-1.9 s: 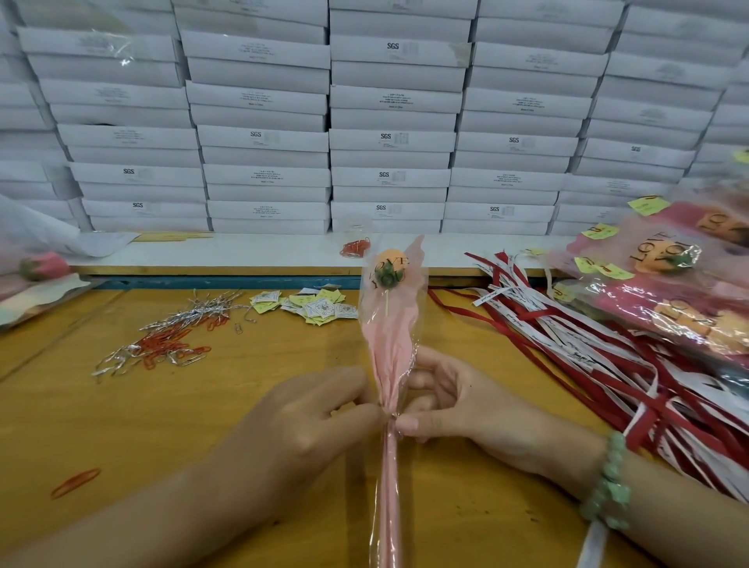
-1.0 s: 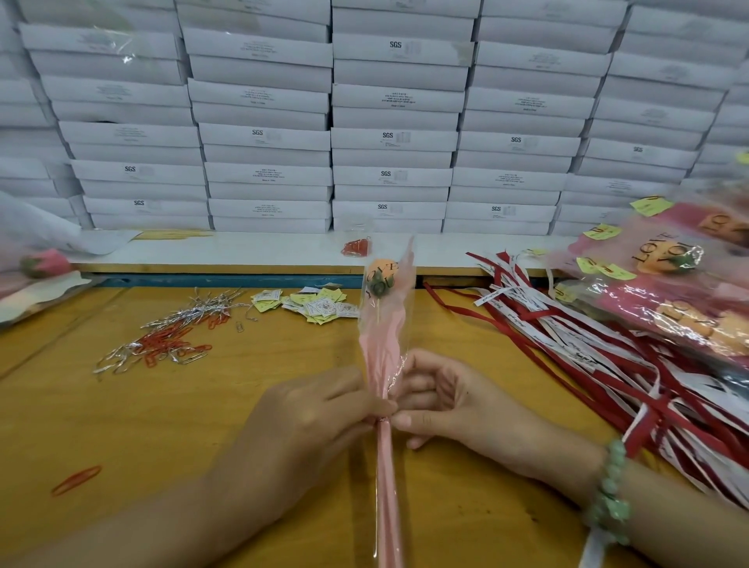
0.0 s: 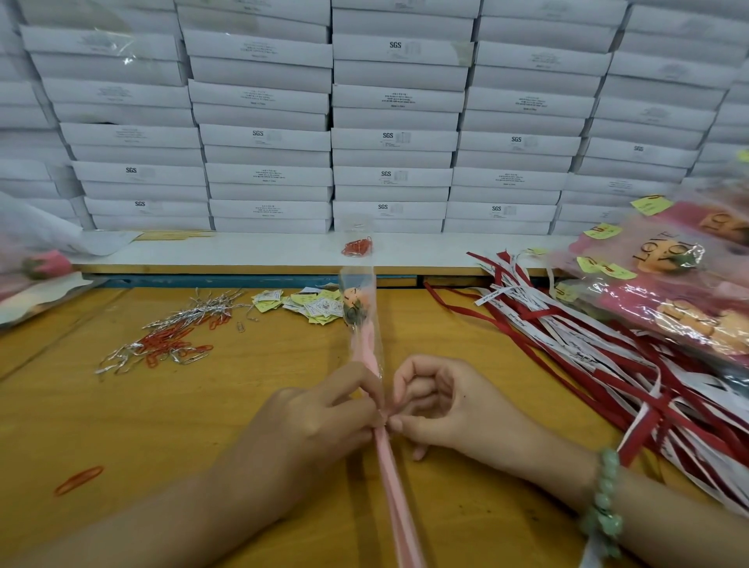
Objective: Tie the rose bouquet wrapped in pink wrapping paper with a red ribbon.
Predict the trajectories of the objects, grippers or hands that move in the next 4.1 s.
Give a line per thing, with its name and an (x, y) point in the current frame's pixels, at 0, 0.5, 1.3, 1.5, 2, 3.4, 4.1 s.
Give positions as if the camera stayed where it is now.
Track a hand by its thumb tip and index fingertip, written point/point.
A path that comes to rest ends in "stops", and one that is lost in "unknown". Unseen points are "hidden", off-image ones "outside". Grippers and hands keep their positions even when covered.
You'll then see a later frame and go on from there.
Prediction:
rose bouquet in pink wrapping: (373, 372) (373, 370) (372, 371) (371, 370) (371, 370) (392, 381) (392, 369)
red ribbon: (466, 312) (466, 312) (466, 312) (466, 312) (466, 312) (466, 312) (501, 330)
left hand: (380, 425)/(371, 429) (377, 421)/(371, 427) (380, 418)/(368, 428) (380, 412)/(365, 428) (383, 417)/(372, 426) (382, 441)/(389, 447) (378, 430)/(389, 426)
right hand: (383, 425)/(389, 404) (388, 431)/(387, 409) (386, 417)/(384, 413) (390, 434)/(381, 421) (394, 433)/(385, 428) (465, 352)/(463, 321) (420, 392)/(408, 394)

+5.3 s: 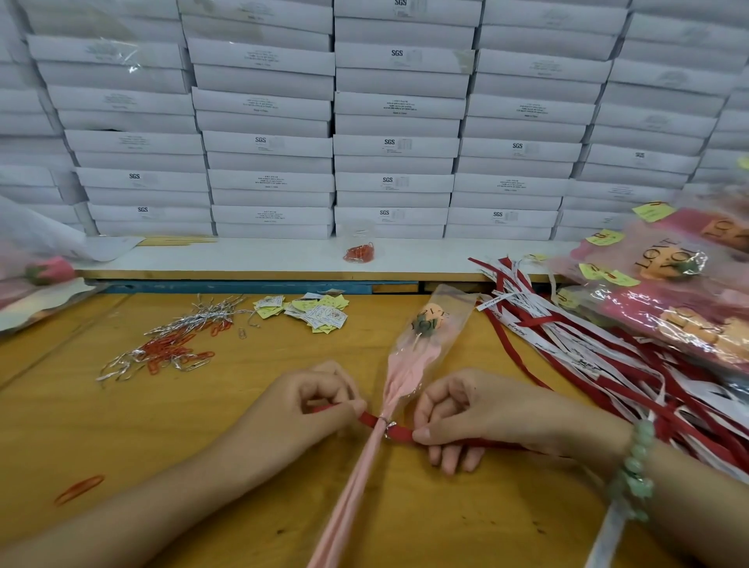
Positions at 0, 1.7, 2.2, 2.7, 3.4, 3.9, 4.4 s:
rose bouquet in pink wrapping: (396, 389) (413, 386) stops
red ribbon: (400, 433) (448, 441) (453, 434) (452, 429) (447, 424) stops
silver twist tie: (387, 425) (420, 456) (421, 458) (420, 458) (416, 459) (415, 459) hidden
left hand: (371, 406)/(341, 437) (407, 446)/(425, 423) (403, 433)/(421, 407) (396, 434)/(416, 406) (398, 427)/(430, 413) (399, 434)/(430, 411) (396, 438)/(431, 414)
right hand: (406, 437)/(411, 437) (474, 441)/(474, 450) (577, 331)/(611, 360) (563, 271)/(567, 276) (416, 349)/(377, 348) (442, 324)/(450, 339) (425, 380)/(445, 392)

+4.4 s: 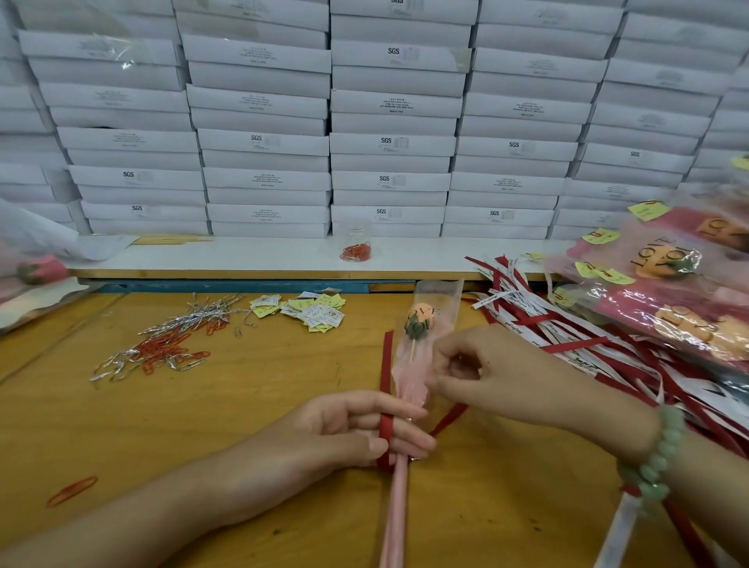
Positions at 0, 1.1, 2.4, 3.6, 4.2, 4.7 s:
rose bouquet in pink wrapping: (410, 388) (406, 366) (407, 385) (411, 392) (404, 392) (401, 389)
red ribbon: (447, 419) (391, 440) (424, 450) (385, 428) (375, 422) (389, 430)
left hand: (393, 436)/(429, 412) (401, 442)/(430, 428) (394, 441)/(426, 402) (401, 438)/(418, 453) (402, 430)/(412, 454) (391, 418)/(410, 420)
right hand: (422, 379)/(442, 390) (400, 375)/(384, 406) (462, 416)/(467, 414) (409, 364)/(392, 281) (401, 396)/(367, 378) (413, 395)/(424, 392)

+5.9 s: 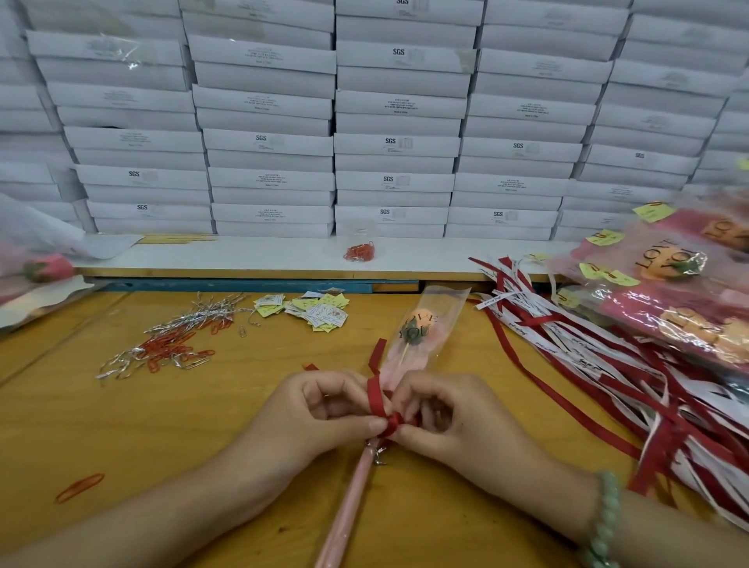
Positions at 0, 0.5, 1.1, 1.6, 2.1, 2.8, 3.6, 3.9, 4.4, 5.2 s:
red ribbon: (390, 423) (398, 426) (392, 407) (405, 399) (407, 420) (387, 428) (378, 424) (380, 424) (386, 420) (379, 417)
silver twist tie: (379, 454) (409, 459) (392, 442) stops
left hand: (392, 435)/(386, 418) (393, 448)/(382, 432) (391, 432)/(379, 421) (383, 427)/(372, 419) (376, 410)/(382, 398) (348, 379)/(353, 367) (355, 434)/(359, 426) (368, 435)/(351, 441) (368, 390)/(385, 400) (377, 410)/(408, 405)
right hand: (386, 435)/(391, 424) (394, 429)/(422, 428) (401, 393)/(396, 387) (426, 356)/(418, 344) (425, 385)/(457, 406) (456, 368)/(495, 393) (408, 426)/(413, 414) (409, 423)/(407, 417) (414, 417)/(416, 418) (402, 412)/(405, 395)

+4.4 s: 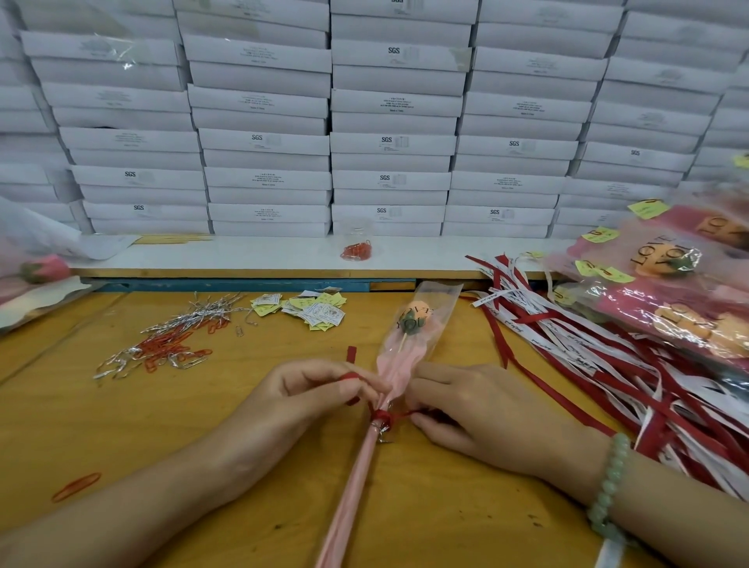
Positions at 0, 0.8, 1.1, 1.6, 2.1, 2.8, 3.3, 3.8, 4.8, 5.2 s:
red ribbon: (382, 417) (374, 414) (376, 409) (363, 399) (373, 410) (375, 405) (370, 412) (376, 407) (391, 419) (390, 415)
left hand: (363, 388)/(380, 398) (373, 408)/(404, 403) (372, 401)/(391, 427) (389, 418)/(405, 421) (378, 385)/(357, 445) (369, 404)/(367, 395) (366, 398)/(373, 394) (368, 403)/(363, 398) (389, 428)/(389, 418) (386, 427)/(389, 422)
right hand: (410, 414)/(412, 415) (397, 409)/(400, 392) (390, 381)/(389, 385) (396, 373)/(364, 375) (381, 412)/(380, 400) (391, 396)/(392, 398) (383, 410)/(388, 407) (389, 400)/(394, 398) (387, 421)/(369, 381) (391, 418)/(384, 401)

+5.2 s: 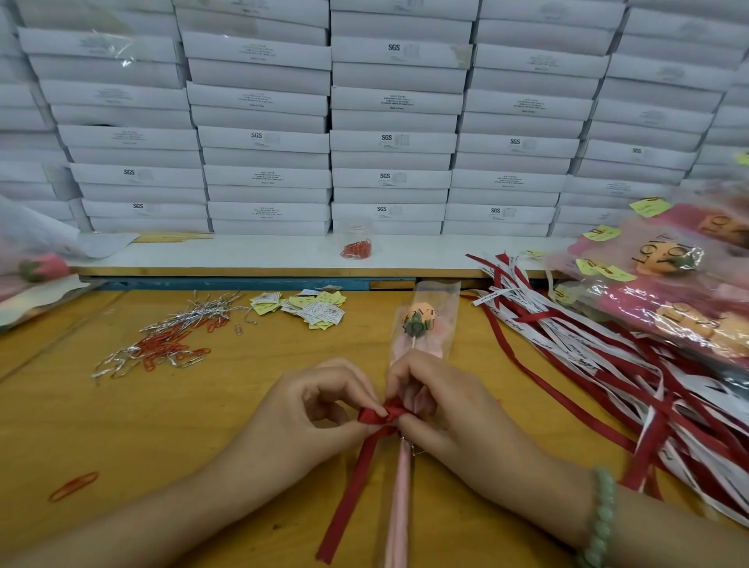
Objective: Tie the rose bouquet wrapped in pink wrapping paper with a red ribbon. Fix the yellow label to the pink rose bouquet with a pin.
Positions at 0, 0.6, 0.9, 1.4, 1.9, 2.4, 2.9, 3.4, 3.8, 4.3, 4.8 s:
rose bouquet in pink wrapping: (413, 357) (413, 357) (413, 357) (413, 357) (413, 357) (413, 357) (420, 395) (404, 487) (387, 498) stops
red ribbon: (390, 415) (388, 415) (399, 402) (411, 413) (417, 423) (413, 422) (419, 442) (437, 522) (419, 547) (407, 538) (407, 538)
silver twist tie: (413, 449) (413, 449) (413, 449) (413, 449) (413, 449) (413, 449) (429, 451) hidden hidden hidden hidden
yellow label: (264, 307) (264, 307) (264, 307) (264, 307) (264, 307) (264, 307) (264, 307) (264, 307) (264, 307) (274, 302) (280, 305)
left hand: (386, 427)/(388, 421) (380, 422)/(381, 417) (382, 424)/(378, 414) (378, 429)/(379, 416) (378, 436)/(376, 427) (381, 450)/(370, 424) (378, 410)/(348, 460) (307, 346)/(314, 362) (262, 316)/(264, 300) (267, 302)/(264, 304) (266, 303)/(267, 297)
right hand: (390, 417)/(384, 400) (391, 403)/(390, 392) (410, 378)/(411, 367) (439, 396)/(445, 385) (462, 414)/(472, 402) (459, 335)/(457, 339) (453, 334)/(425, 339) (428, 385)/(397, 414) (426, 413)/(388, 429) (437, 376)/(405, 395) (435, 379)/(403, 391)

